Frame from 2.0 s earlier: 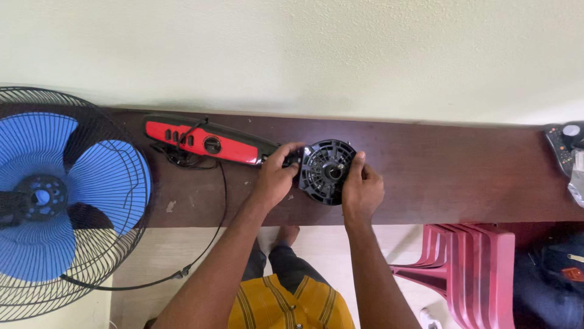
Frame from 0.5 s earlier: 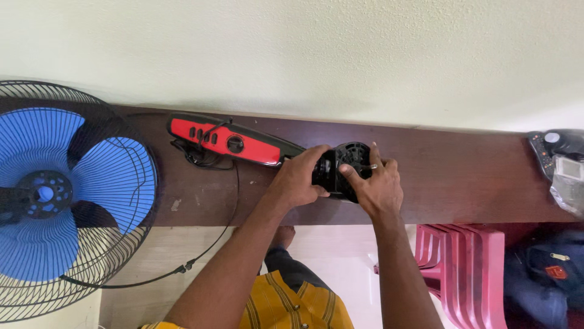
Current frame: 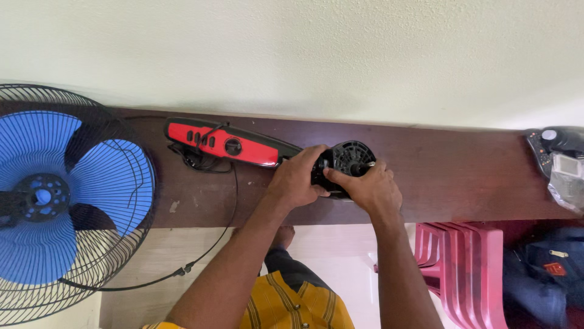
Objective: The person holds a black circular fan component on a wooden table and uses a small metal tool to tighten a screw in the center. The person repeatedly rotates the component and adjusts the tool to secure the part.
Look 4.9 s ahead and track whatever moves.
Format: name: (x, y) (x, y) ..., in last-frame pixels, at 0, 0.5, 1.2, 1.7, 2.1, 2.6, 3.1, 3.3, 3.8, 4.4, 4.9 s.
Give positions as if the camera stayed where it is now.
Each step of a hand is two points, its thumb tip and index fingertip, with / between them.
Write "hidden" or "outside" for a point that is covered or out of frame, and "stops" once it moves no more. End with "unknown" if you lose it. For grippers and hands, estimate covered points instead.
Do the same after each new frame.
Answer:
left hand: (328, 196)/(326, 148) (330, 196)/(322, 147) (333, 196)/(326, 146) (331, 193)/(325, 145) (329, 196)/(324, 147) (330, 196)/(325, 149) (330, 196)/(324, 150) (328, 166)/(328, 144) (319, 153)/(326, 148) (328, 154)/(326, 151) (324, 149)/(325, 152)
right hand: (328, 175)/(377, 167) (329, 173)/(380, 166) (329, 174)/(380, 165) (329, 175)/(384, 160) (332, 176)/(380, 165) (335, 174)/(371, 169) (338, 172)/(364, 169) (339, 171)/(368, 168) (341, 172)/(367, 171) (340, 177)/(374, 169) (335, 174)/(382, 170)

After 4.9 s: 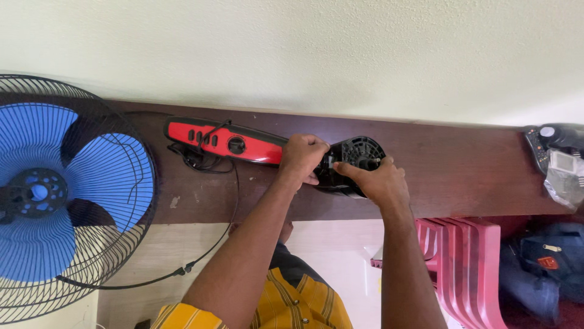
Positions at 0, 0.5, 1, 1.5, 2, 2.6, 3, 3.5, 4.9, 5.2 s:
left hand: (326, 145)/(327, 148) (330, 142)/(328, 151) (341, 150)/(329, 157) (340, 146)/(328, 155) (328, 142)/(326, 151) (328, 143)/(326, 144) (325, 136)/(321, 146) (313, 139)/(320, 145) (322, 149)/(319, 141) (339, 142)/(319, 143)
right hand: (338, 170)/(383, 167) (335, 172)/(385, 164) (332, 177)/(385, 162) (351, 166)/(371, 163) (383, 164)/(371, 163) (384, 162)/(371, 166) (381, 160)/(372, 166) (380, 163)/(373, 170) (382, 158)/(375, 169) (381, 154)/(375, 169)

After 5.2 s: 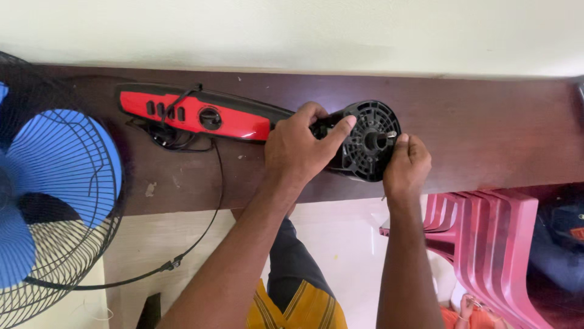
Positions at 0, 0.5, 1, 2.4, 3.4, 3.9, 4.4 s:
red and black fan body with motor: (252, 124) (263, 126) (282, 126) (279, 120) (274, 123) stops
left hand: (352, 123)/(324, 122) (336, 125)/(306, 110) (348, 112)/(336, 109) (341, 108)/(328, 112) (338, 111)/(326, 121) (339, 113)/(325, 116) (306, 110)/(327, 120)
right hand: (405, 134)/(396, 152) (398, 133)/(391, 148) (399, 129)/(389, 141) (402, 130)/(393, 147) (400, 128)/(390, 145) (402, 135)/(392, 151) (420, 127)/(404, 140)

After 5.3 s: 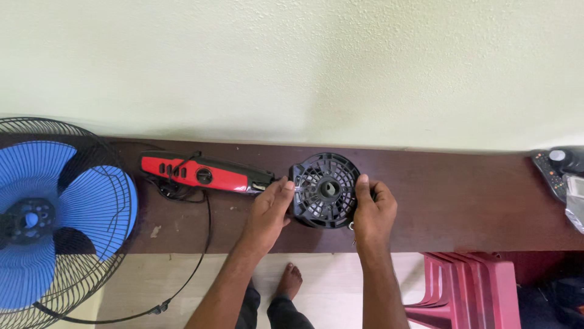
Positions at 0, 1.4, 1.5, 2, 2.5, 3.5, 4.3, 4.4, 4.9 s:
black round vented motor cover: (327, 189) (345, 175) (351, 175) (359, 194) (355, 196) (344, 186) (327, 188) (328, 189) (328, 200)
green and yellow screwdriver: (354, 239) (369, 233) (372, 234) (376, 241) (373, 245) (373, 234) (371, 223) (370, 225) (363, 235)
left hand: (290, 184)/(298, 182) (288, 203)/(282, 185) (286, 201)/(276, 182) (288, 202)/(279, 188) (310, 191)/(305, 174) (296, 166)/(300, 170) (287, 164)/(289, 167) (289, 165)/(290, 169) (302, 162)/(315, 170)
right hand: (363, 177)/(354, 191) (381, 181)/(373, 186) (386, 182)/(377, 187) (390, 192)/(378, 193) (380, 192)/(369, 194) (380, 174)/(371, 182) (373, 177)/(359, 185) (375, 178)/(357, 180) (375, 185)/(350, 173)

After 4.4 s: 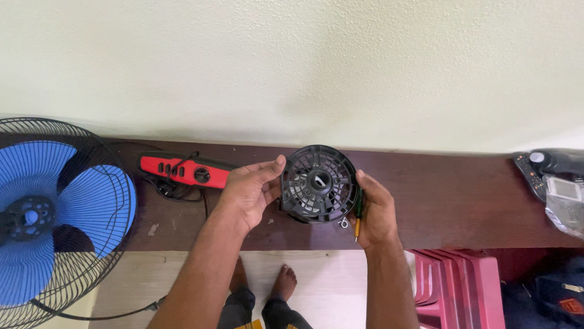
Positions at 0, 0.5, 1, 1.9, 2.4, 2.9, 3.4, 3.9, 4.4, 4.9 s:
black round vented motor cover: (318, 183) (319, 193) (312, 207) (314, 189) (318, 188) (313, 191) stops
red and black fan body with motor: (224, 177) (224, 177) (224, 177) (224, 177) (224, 177) (224, 177) (224, 177) (224, 177) (233, 173) (236, 175)
green and yellow screwdriver: (358, 216) (352, 226) (348, 241) hidden hidden hidden hidden hidden hidden hidden
left hand: (282, 161)/(283, 165) (294, 157)/(306, 164) (302, 166)/(308, 175) (298, 161)/(297, 164) (305, 160)/(304, 158) (301, 164)/(296, 166) (300, 163)/(296, 165) (311, 213)/(291, 160) (296, 224)/(296, 161) (295, 219)/(296, 167)
right hand: (362, 172)/(346, 174) (362, 179)/(339, 168) (340, 175)/(331, 185) (341, 164)/(331, 182) (348, 166)/(338, 179) (338, 171)/(334, 188) (337, 168)/(339, 186) (336, 168)/(341, 175) (335, 170)/(340, 186) (336, 169)/(340, 181)

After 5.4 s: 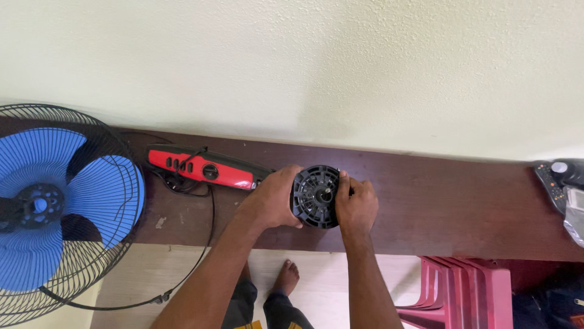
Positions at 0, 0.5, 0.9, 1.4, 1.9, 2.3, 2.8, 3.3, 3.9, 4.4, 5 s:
black round vented motor cover: (319, 196) (320, 195) (322, 195) (328, 196) (325, 200) (326, 201) stops
left hand: (301, 229)/(302, 170) (304, 214)/(278, 168) (305, 195)/(292, 180) (299, 195)/(298, 180) (299, 186)/(297, 179) (298, 185)/(293, 178) (302, 187)/(299, 170) (301, 185)/(299, 172) (297, 186)/(298, 169) (296, 185)/(299, 174) (297, 184)/(300, 175)
right hand: (342, 174)/(346, 183) (342, 174)/(344, 182) (346, 173)/(346, 188) (350, 174)/(350, 191) (317, 169)/(343, 179) (296, 176)/(321, 177) (303, 175)/(327, 179) (303, 177)/(327, 178) (298, 178)/(324, 179) (300, 176)/(325, 181) (299, 172)/(327, 177)

